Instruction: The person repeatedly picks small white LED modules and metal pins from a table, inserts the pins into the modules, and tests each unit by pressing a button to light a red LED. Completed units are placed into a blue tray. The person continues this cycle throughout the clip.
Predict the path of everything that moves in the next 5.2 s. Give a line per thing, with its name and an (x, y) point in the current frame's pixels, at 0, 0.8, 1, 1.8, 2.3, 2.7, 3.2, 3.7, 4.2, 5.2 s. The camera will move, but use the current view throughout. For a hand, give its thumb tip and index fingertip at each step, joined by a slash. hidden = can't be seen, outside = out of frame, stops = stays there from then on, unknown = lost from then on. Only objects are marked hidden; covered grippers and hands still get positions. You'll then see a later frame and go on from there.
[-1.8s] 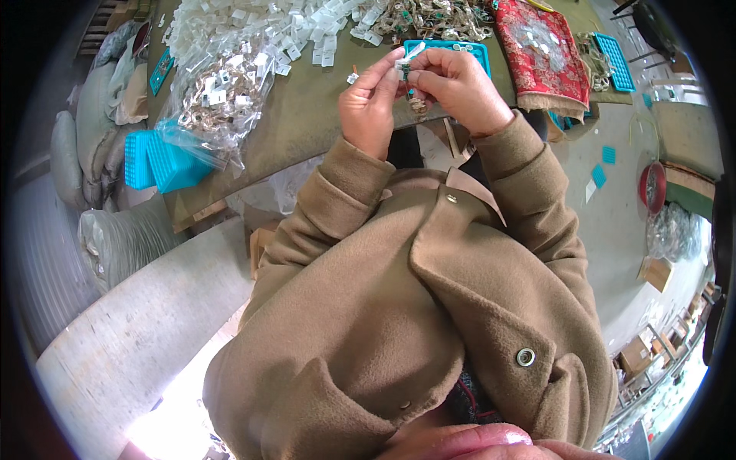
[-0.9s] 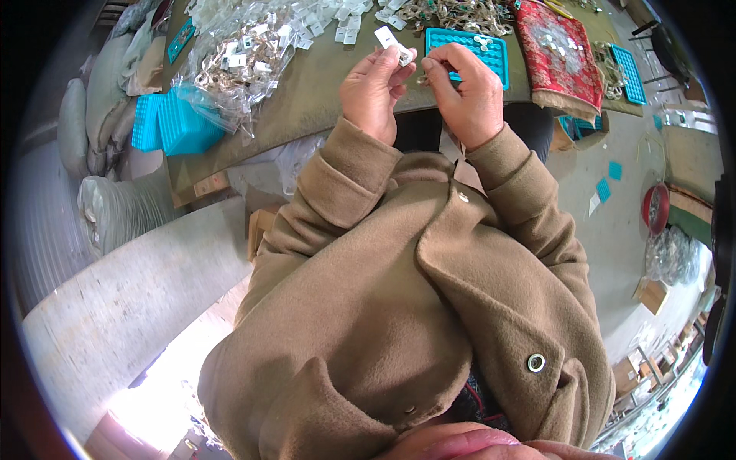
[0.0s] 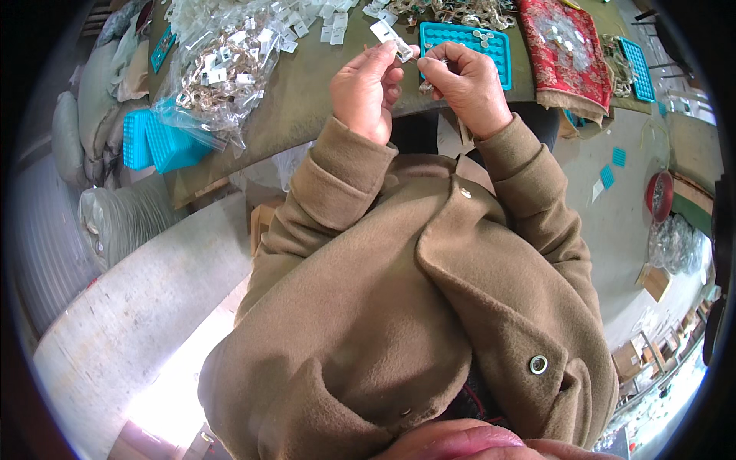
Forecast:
white hinged plastic case: (391, 40) (417, 44) (429, 49) (435, 48) (436, 52) (439, 53) (443, 53) (451, 62) (438, 55) (458, 50)
coiled LED wire string: (425, 86) (450, 82) (458, 85) (458, 88) (457, 93) (460, 93) (464, 93) (456, 101) (454, 92) (465, 100)
left hand: (386, 45)/(396, 46) (406, 49)/(418, 51) (426, 59)/(437, 55) (428, 56)/(442, 57) (430, 61)/(440, 61) unknown
right hand: (420, 62)/(422, 66) (489, 60)/(490, 58) (500, 46)/(499, 41) (487, 37)/(484, 30) (485, 44)/(484, 39) (491, 42)/(486, 34) (492, 46)/(496, 43) (455, 71)/(457, 59) (475, 52)/(470, 45) (468, 60)/(466, 46)

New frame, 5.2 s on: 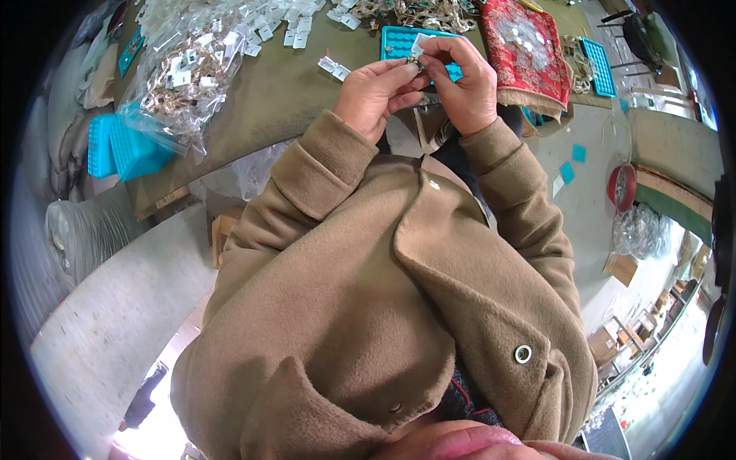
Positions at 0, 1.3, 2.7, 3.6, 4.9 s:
white hinged plastic case: (419, 52) (428, 67) (470, 84) (471, 85) (468, 69)
coiled LED wire string: (423, 100) (430, 107) (464, 113) (456, 121) (463, 114)
left hand: (407, 65)/(417, 63) (404, 70)/(416, 72) (470, 84)/(478, 90) (467, 77)/(478, 90) (463, 65)/(477, 72)
right hand: (428, 61)/(426, 48) (430, 62)/(410, 59) (535, 71)/(536, 71) (531, 70)/(529, 72) (518, 72)/(509, 59)

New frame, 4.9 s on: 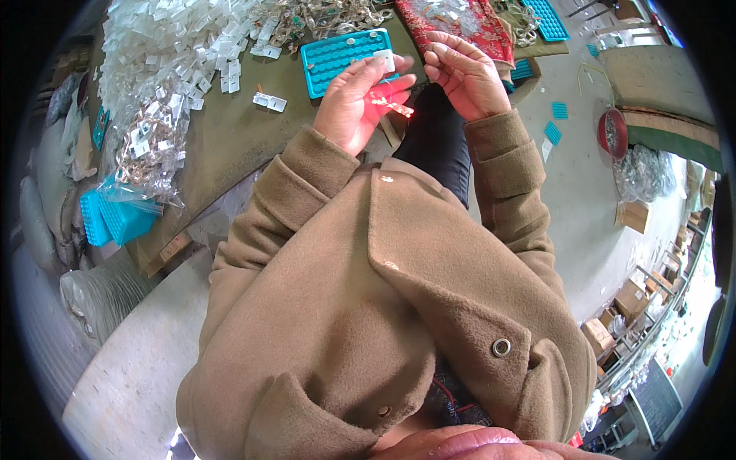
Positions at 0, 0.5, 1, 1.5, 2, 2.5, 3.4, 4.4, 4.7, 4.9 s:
white hinged plastic case: (384, 61) (391, 73) (392, 76) (389, 77) (386, 76) (401, 53) (420, 28) (375, 70) (329, 86) hidden
coiled LED wire string: (393, 107) (382, 114) (383, 119) (382, 123) (379, 120) (397, 95) (417, 70) (366, 114) (350, 114) (333, 118)
left hand: (376, 59)/(396, 60) (387, 71)/(402, 76) (387, 75)/(403, 79) (384, 72)/(401, 78) (382, 71)/(400, 78) (385, 49)/(411, 55) (402, 23)/(422, 28) (365, 61)/(375, 69) (329, 83)/(335, 89) (268, 98)/(270, 87)
right hand: (443, 45)/(431, 36) (453, 39)/(456, 31) (498, 33)/(498, 28) (468, 52)/(473, 51) (460, 35)/(459, 32) (446, 22)/(438, 17) (435, 27)/(432, 19) (390, 67)/(387, 60) (343, 88)/(337, 80) (330, 69)/(324, 64)

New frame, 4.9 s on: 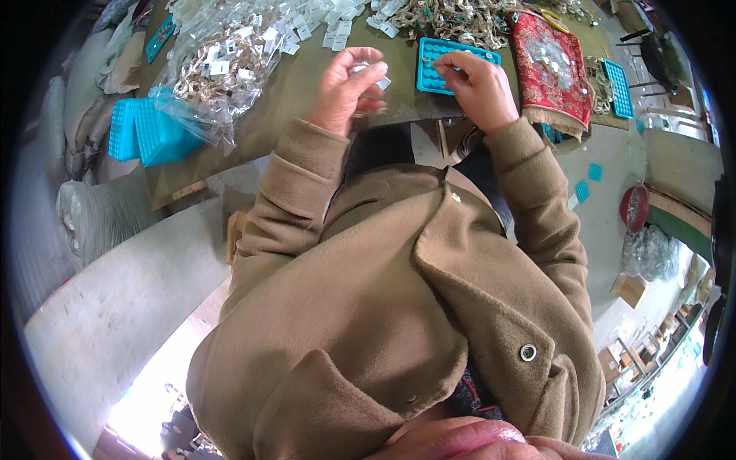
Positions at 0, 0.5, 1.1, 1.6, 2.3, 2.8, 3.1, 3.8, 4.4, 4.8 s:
coiled LED wire string: (435, 116) (393, 111) (346, 108) (376, 105) (384, 111) (390, 115) (394, 117) (388, 114) (377, 112) (379, 119)
white hinged plastic case: (375, 77) (369, 67) (338, 51) (366, 54) (383, 52) (388, 57) (397, 57) (408, 47) (409, 46) (423, 44)
coiled LED wire string: hidden hidden (396, 30) (416, 70) (420, 53) (425, 87) (439, 106) (441, 108) (425, 109) (421, 88)
white hinged plastic case: (383, 24) (383, 24) (373, 43) stops
left hand: (378, 72)/(380, 62) (366, 70)/(362, 60) (351, 56)/(354, 55) (392, 63)/(393, 62) (409, 59)/(408, 53) (391, 56)/(407, 52) (397, 57)/(416, 61) (404, 64)/(412, 51) (401, 65)/(405, 47) (412, 64)/(416, 46)
right hand: (445, 70)/(440, 63) (416, 38)/(422, 40) (413, 30)/(409, 23) (409, 44)/(404, 36) (422, 55)/(422, 54) (436, 53)/(439, 53) (426, 66)/(426, 67) (431, 65)/(429, 69) (425, 67)/(419, 68) (424, 63)/(418, 64)

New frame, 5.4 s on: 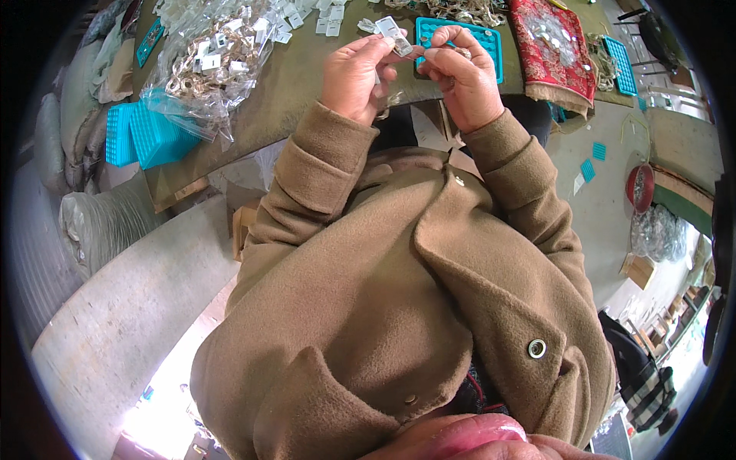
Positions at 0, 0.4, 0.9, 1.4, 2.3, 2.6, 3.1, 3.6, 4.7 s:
white hinged plastic case: (376, 77) (374, 76) (373, 78) (394, 89) hidden hidden hidden hidden hidden
coiled LED wire string: (383, 112) (397, 115) (390, 107) (401, 119) (411, 109) (396, 122) (397, 118) (384, 110) (413, 120)
white hinged plastic case: (394, 36) (391, 39) (389, 35) (414, 51) (433, 43) (427, 57) (408, 53) (397, 40) (448, 50)
coiled LED wire string: (421, 71) (417, 89) (425, 66) (441, 89) (443, 92) (440, 92) (435, 92) (420, 79) hidden
left hand: (385, 40)/(398, 39) (379, 39)/(394, 41) (384, 41)/(397, 38) (412, 65)/(424, 60) (426, 58)/(433, 53) (422, 75)/(427, 67) (402, 61)/(411, 60) (388, 48)/(398, 51) (440, 66)/(440, 53)
right hand: (430, 52)/(433, 42) (430, 54)/(437, 49) (474, 59)/(472, 60) (467, 48)/(468, 46) (446, 62)/(453, 54) (433, 74)/(436, 65) (436, 53)/(429, 50) (427, 41)/(429, 39) (449, 54)/(458, 35)

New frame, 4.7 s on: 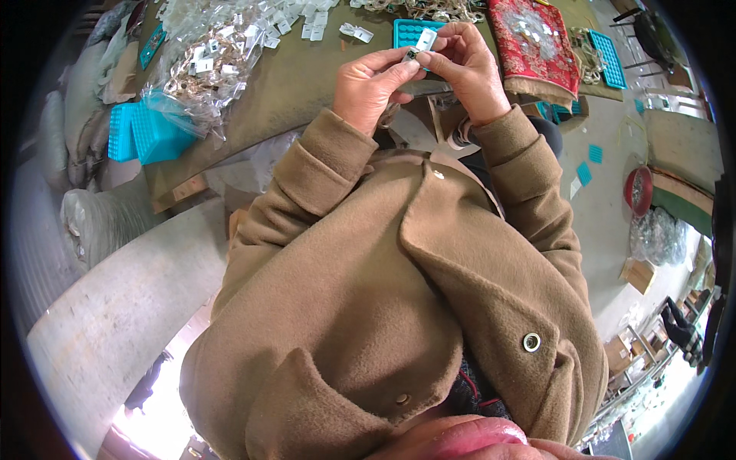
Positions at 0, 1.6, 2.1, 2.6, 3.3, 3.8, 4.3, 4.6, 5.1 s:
white hinged plastic case: (421, 47) (473, 80) (474, 69) (474, 81) (475, 67) (465, 73) (420, 59) hidden hidden
coiled LED wire string: hidden (482, 108) (456, 113) (452, 124) (457, 116) (438, 114) (413, 106) hidden hidden
left hand: (411, 62)/(413, 51) (467, 75)/(474, 78) (473, 62)/(482, 76) (470, 72)/(484, 86) (470, 60)/(476, 74) (456, 64)/(457, 79) (421, 54)/(422, 59) (234, 18)/(233, 14) (353, 33)/(358, 19)
right hand: (422, 51)/(431, 33) (508, 77)/(511, 61) (516, 53)/(520, 51) (526, 56)/(526, 57) (485, 71)/(486, 66) (476, 73)/(474, 70) (441, 69)/(435, 50) (431, 52)/(421, 42) (423, 24)/(422, 21)

